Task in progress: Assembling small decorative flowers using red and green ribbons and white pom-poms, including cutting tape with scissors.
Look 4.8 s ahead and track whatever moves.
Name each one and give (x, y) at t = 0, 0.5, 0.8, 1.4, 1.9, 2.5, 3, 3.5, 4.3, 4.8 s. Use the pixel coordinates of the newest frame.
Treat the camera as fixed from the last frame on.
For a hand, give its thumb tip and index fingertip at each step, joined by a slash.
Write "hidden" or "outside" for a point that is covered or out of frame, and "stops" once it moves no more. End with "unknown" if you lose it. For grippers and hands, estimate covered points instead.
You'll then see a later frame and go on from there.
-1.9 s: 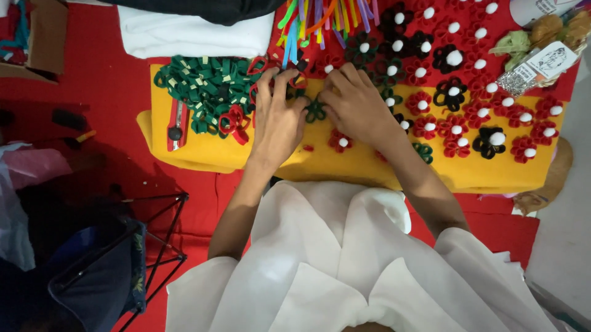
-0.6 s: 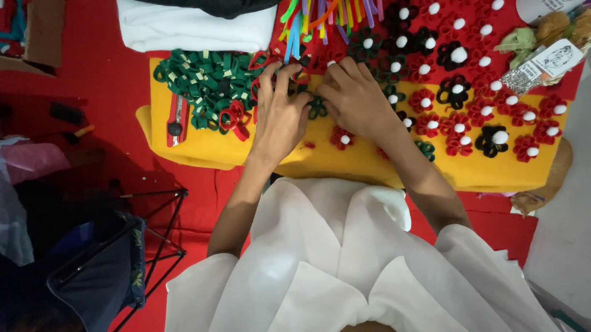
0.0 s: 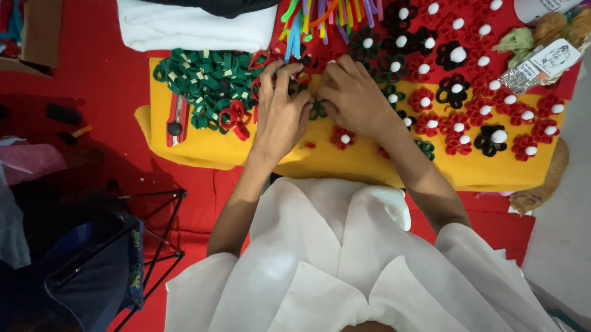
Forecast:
left hand: (305, 97)/(305, 103) (302, 102)/(305, 105) (306, 101)/(303, 104) (295, 124)/(293, 121) (244, 90)/(249, 92) (295, 104)/(298, 86) (265, 67)/(264, 67) (288, 133)/(263, 90) (282, 129)/(282, 113) (311, 127)/(309, 83)
right hand: (325, 98)/(326, 96) (320, 109)/(327, 99) (320, 107)/(328, 98) (381, 85)/(374, 87) (415, 104)/(404, 104) (412, 111)/(402, 112) (408, 119)/(401, 117) (426, 102)/(421, 102) unknown

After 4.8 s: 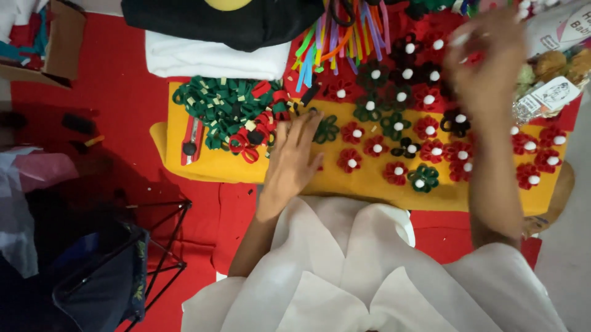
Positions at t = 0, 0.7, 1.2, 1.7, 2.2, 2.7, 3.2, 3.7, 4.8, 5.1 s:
white pom-pom: (459, 40) (328, 129) stops
left hand: (319, 152)/(320, 113) (320, 146)/(318, 119) (309, 143)/(310, 112) (304, 123)/(304, 118) (295, 142)/(294, 141) (315, 127)/(334, 118) (317, 117)/(337, 115) (320, 120)/(331, 117) (322, 148)/(336, 112) (312, 143)/(316, 115)
right hand: (466, 42)/(455, 42) (333, 130)/(327, 127) (356, 122)/(348, 115) (406, 135)/(401, 135) (398, 148)/(395, 148) (400, 152)/(396, 152) (393, 153)/(389, 152) stops

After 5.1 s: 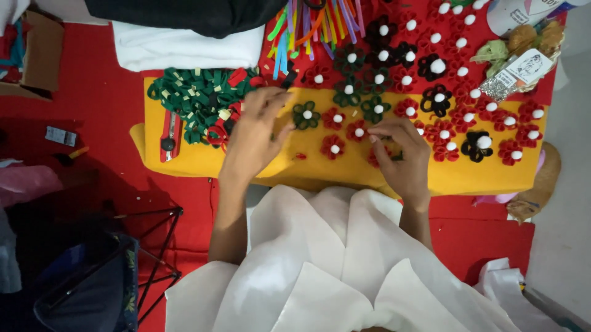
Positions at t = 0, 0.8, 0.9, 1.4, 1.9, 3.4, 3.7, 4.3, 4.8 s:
small green ribbon piece: hidden hidden hidden hidden hidden (274, 91) (280, 106) hidden hidden
left hand: (290, 127)/(291, 96) (223, 119)/(221, 111) (216, 116)/(220, 110) (230, 91)/(220, 83) (225, 92)/(219, 86) (277, 97)/(267, 88) (278, 112)/(274, 96) (318, 149)/(316, 131) (336, 135)/(336, 130)
right hand: (374, 132)/(371, 131) (383, 146)/(380, 144) (377, 146)/(375, 144) (370, 139)/(367, 136) (371, 139)/(367, 135) (361, 127)/(357, 123) (378, 127)/(376, 124) (362, 149)/(361, 141) (383, 130)/(381, 125)

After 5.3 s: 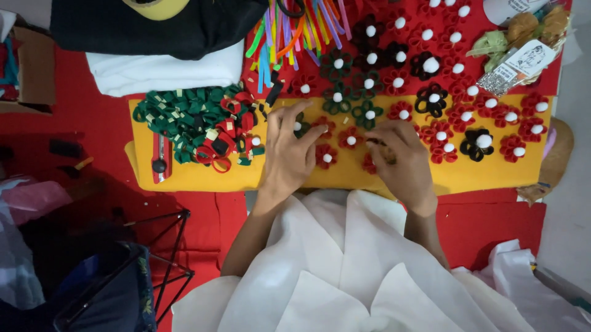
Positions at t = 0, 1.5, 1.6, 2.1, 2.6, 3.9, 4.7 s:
roll of yellow tape: (157, 5) (157, 5) (157, 5) (157, 5) (157, 5) (157, 5) outside
left hand: (306, 132)/(323, 129) (332, 163)/(321, 148) (335, 163)/(324, 151) (330, 159)/(324, 150) (314, 144)/(315, 147) (241, 124)/(224, 110) (201, 2)/outside
right hand: (369, 141)/(367, 134) (336, 162)/(336, 144) (338, 158)/(337, 144) (341, 150)/(341, 146) (345, 142)/(346, 138) (373, 120)/(374, 111) (361, 118)/(362, 106)

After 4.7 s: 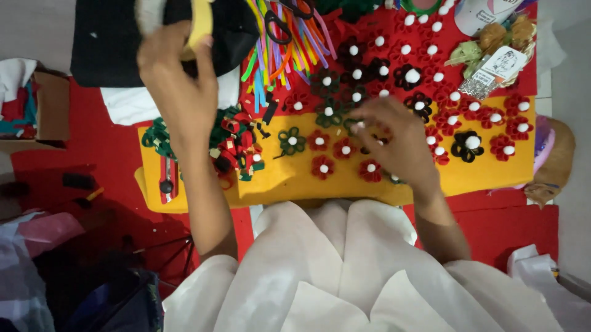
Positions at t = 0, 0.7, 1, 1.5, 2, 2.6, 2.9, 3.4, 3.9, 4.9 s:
roll of yellow tape: (175, 20) (281, 94) (291, 91) (318, 89) (333, 104) (354, 113) (362, 99) (348, 115) (326, 102) (324, 118)
black-handled scissors: (282, 16) (286, 9) outside (352, 73) (405, 51) (435, 5) (431, 87) (453, 2) (436, 56) (381, 89)
left hand: (203, 36)/(201, 33) (285, 113)/(285, 116) (295, 110)/(296, 112) (337, 118)/(330, 118) (342, 138)/(337, 139) (360, 162)/(357, 146) (369, 120)/(381, 102) (363, 138)/(366, 127) (339, 132)/(304, 121) (334, 50)/(324, 53)
right hand: (352, 126)/(351, 115) (289, 32)/(306, 15) (337, 35)/outside (355, 81)/(357, 83) (366, 63)/(375, 65) (385, 29)/(391, 37) (378, 93)/(394, 98) outside/(410, 12) (361, 66)/(380, 67) (407, 113)/(415, 69)

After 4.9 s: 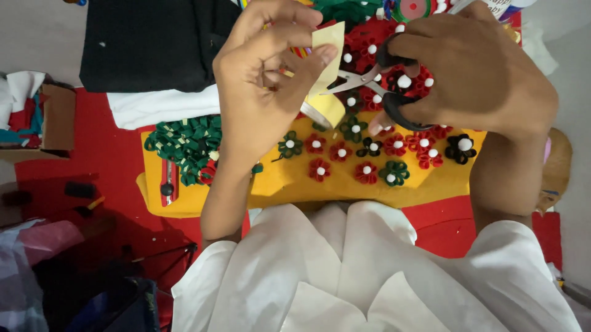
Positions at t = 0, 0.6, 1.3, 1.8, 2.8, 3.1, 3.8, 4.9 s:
roll of yellow tape: (319, 108) (308, 110) (281, 70) (267, 52) (240, 19) stops
black-handled scissors: (371, 80) (363, 79) (335, 44) (377, 47) (418, 113) (415, 106) (372, 106) (340, 132)
piece of yellow tape: (327, 48) (320, 39) hidden hidden (351, 95) (357, 103) (335, 86) (331, 81)
left hand: (328, 46)/(319, 49) (317, 41)/(308, 50) (250, 2)/(259, 6) unknown
right hand: (400, 110)/(406, 69) (354, 101)/(421, 80) (323, 68)/(379, 61) (360, 71)/(401, 78) (358, 110)/(359, 106) (358, 113)/(362, 108) (343, 131)/(339, 115) (316, 150)/(339, 152)

